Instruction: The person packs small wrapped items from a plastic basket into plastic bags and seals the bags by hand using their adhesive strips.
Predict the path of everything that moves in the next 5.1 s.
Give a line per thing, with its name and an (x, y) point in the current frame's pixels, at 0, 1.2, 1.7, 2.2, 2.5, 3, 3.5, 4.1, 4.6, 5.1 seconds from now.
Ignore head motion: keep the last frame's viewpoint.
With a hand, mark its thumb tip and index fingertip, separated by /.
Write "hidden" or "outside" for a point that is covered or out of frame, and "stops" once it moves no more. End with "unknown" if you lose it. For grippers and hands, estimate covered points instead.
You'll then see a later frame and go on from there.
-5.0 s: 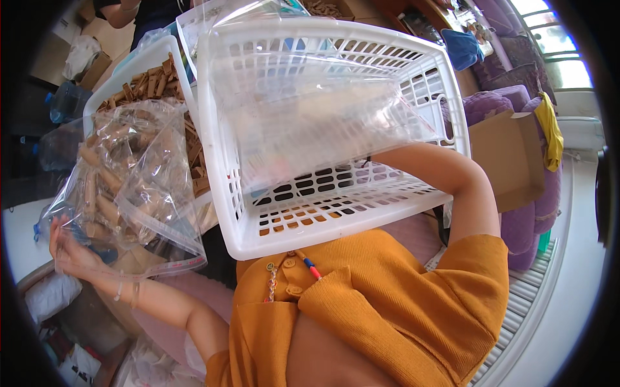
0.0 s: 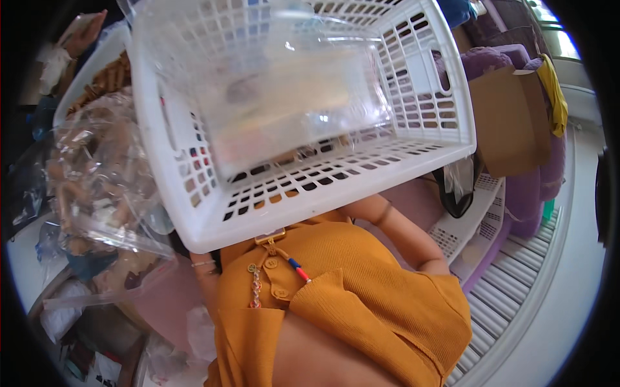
white plastic basket: (295, 111) (302, 121) (298, 106) (302, 112) (301, 108) (295, 115) (292, 112) (297, 104) (279, 97) (279, 97)
stack of empty clear plastic bags: (295, 102) (428, 27) (285, 94) (411, 37) (527, 151) (451, 217) (450, 220) (415, 229) stops
bunch of small wrapped brown items: hidden (300, 121) (300, 121) (300, 121) (300, 121) (300, 121) (300, 121) (300, 121) (267, 110) (263, 115)
left hand: (190, 212)/(199, 201) (208, 213)/(216, 203) (207, 215)/(218, 205) (207, 205)/(219, 201) (201, 205)/(214, 203) (191, 206)/(206, 202) (187, 207)/(205, 203) (236, 244)/(239, 217) (212, 216)/(230, 211) (259, 300)/(250, 276)

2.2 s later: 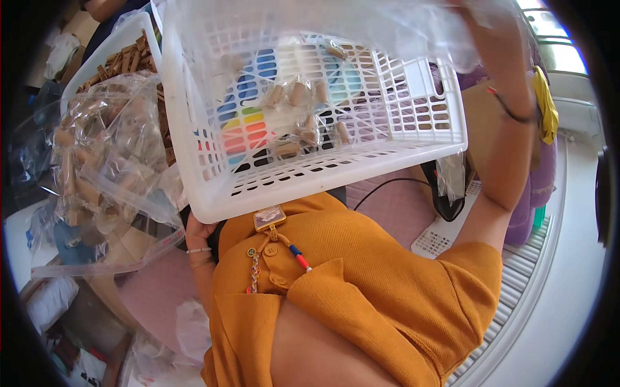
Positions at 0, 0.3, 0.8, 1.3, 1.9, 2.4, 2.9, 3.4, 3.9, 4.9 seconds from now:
white plastic basket: (300, 106) (299, 103) (293, 109) (290, 106) (302, 89) (290, 78) stops
stack of empty clear plastic bags: (407, 29) (517, 144) (443, 216) (443, 217) (411, 210) stops
bunch of small wrapped brown items: (300, 114) (300, 114) (300, 114) (300, 114) (300, 114) (267, 102) (264, 105) (256, 88) (275, 128) (285, 60)
left hand: (202, 196)/(214, 193) (195, 197)/(208, 195) (185, 196)/(201, 194) (182, 198)/(199, 195) (234, 225)/(236, 202) (212, 192)/(228, 193) (258, 281)/(248, 258) (270, 255)/(254, 247) (272, 207)/(243, 196) (32, 258)/(21, 241)
right hand: (461, 10)/outside (567, 178)/(570, 170) (462, 227)/(463, 228) (469, 206)/(493, 208) (295, 123)/(334, 90) (298, 140)/(282, 118) (264, 121)/(240, 75) (267, 109)/(245, 95) (300, 139)/(270, 130) (289, 71)/(272, 49)

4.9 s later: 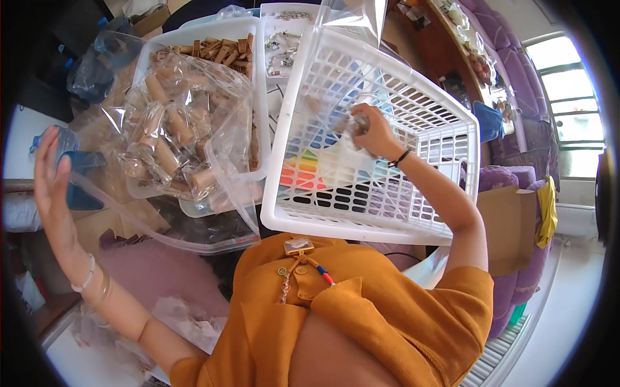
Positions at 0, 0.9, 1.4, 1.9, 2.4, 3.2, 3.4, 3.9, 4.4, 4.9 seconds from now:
large clear bag of wrapped brown items: (174, 140) (179, 145) (185, 140) (183, 135) (186, 125) (181, 119) (179, 118) (184, 120) (179, 118) (188, 96)
bunch of small wrapped brown items: (356, 123) (332, 126) (418, 133) (206, 158) hidden hidden hidden hidden hidden hidden
single empty clear plastic bag: (339, 63) (339, 63) (339, 63) (339, 63) (339, 63) (339, 63) (357, 63) (365, 95) (365, 95) hidden
left hand: (59, 161)/(53, 134) (84, 170)/(86, 130) (125, 164)/(101, 113) (81, 151)/(83, 149) (67, 139)/(63, 134) (65, 156)/(62, 150) (65, 157)/(63, 151) (79, 147)/(74, 146) (81, 141)/(77, 137) (70, 99)/(65, 100)
right hand: (358, 134)/(353, 111) (328, 132)/(326, 116) (404, 177)/(391, 148) (154, 135)/(135, 79) (359, 58)/(356, 57) (298, 150)/(296, 123) (303, 165)/(301, 138) (359, 181)/(362, 162) (138, 184)/(136, 55) (305, 101)/(258, 79)

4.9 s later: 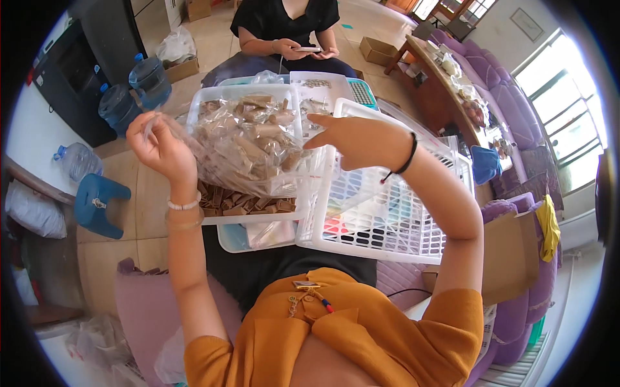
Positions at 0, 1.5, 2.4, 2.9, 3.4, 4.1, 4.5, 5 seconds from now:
large clear bag of wrapped brown items: (247, 145) (225, 92) (232, 126) (230, 136) (218, 148) (223, 160) (234, 149) (249, 131)
left hand: (158, 117)/(153, 115) (106, 46)/(104, 36) (128, 98)/(118, 90) (150, 115)/(149, 110) (162, 115)/(160, 112) (168, 127)/(162, 124) (174, 135)/(168, 132) (173, 144)/(170, 140)
right hand: (344, 157)/(312, 139) (324, 15)/(317, 12) (309, 42)/(312, 44) (163, 111)/(153, 83) (151, 121)/(155, 113) (158, 149)/(159, 126) (166, 157)/(174, 131) (169, 155)/(178, 139)

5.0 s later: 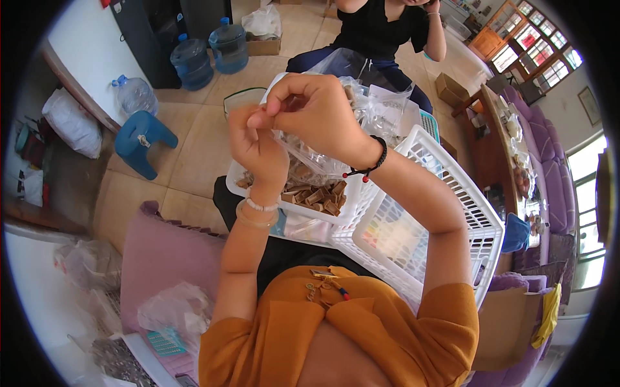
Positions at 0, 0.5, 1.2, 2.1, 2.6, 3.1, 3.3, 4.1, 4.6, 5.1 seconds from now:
large clear bag of wrapped brown items: (339, 131) (345, 128) (362, 120) (358, 129) (360, 129) (365, 126) (360, 119) (316, 114) (308, 118) (315, 120)
left hand: (261, 113)/(259, 108) (254, 118)/(253, 112) (251, 124)/(244, 121) (271, 133)/(258, 129) (270, 133)/(255, 128) (269, 133)/(255, 131) (281, 137)/(269, 130) (294, 146)/(274, 139) (280, 155)/(275, 143) (285, 179)/(293, 154)
right hand: (259, 122)/(271, 111) (256, 130)/(268, 118) (266, 134)/(271, 128) (276, 143)/(275, 133) (283, 140)/(284, 131) (288, 145)/(293, 128) (286, 149)/(292, 134) (299, 160)/(310, 160) (295, 188)/(293, 149) (311, 173)/(319, 146)

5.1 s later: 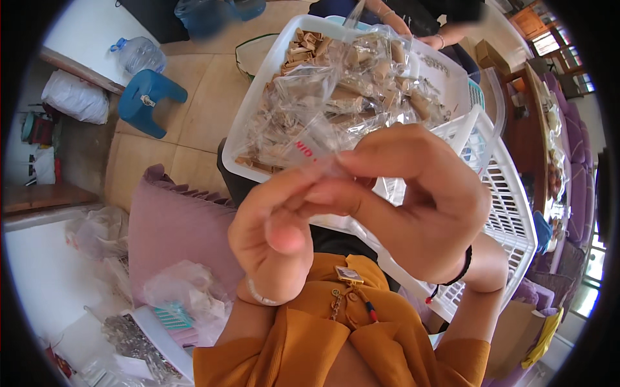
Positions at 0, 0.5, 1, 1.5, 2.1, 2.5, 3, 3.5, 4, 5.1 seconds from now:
large clear bag of wrapped brown items: (349, 102) (345, 108) (348, 106) (351, 108) (355, 105) (348, 93) (363, 93) (358, 90) (349, 115) (391, 123)
thin adhesive strip liner: hidden hidden hidden hidden (338, 187) (326, 172) (306, 148) (297, 159) (334, 235) (511, 147)
left hand: (275, 247)/(300, 165) (294, 224)/(293, 205) (303, 228)/(312, 207) (312, 228)/(309, 212) (325, 153)/(319, 175) (279, 121)/(278, 153) (263, 121)/(290, 156) (258, 126)/(284, 159) (221, 98)/(251, 124) (211, 143)/(235, 135)
right hand: (332, 202)/(352, 158) (329, 229)/(342, 192) (327, 234)/(349, 197) (329, 227)/(344, 208) (346, 218)/(348, 213) (354, 209)/(381, 171) (332, 192)/(327, 154) (316, 199)/(304, 153) (370, 236)/(350, 245) (518, 178)/(520, 182)

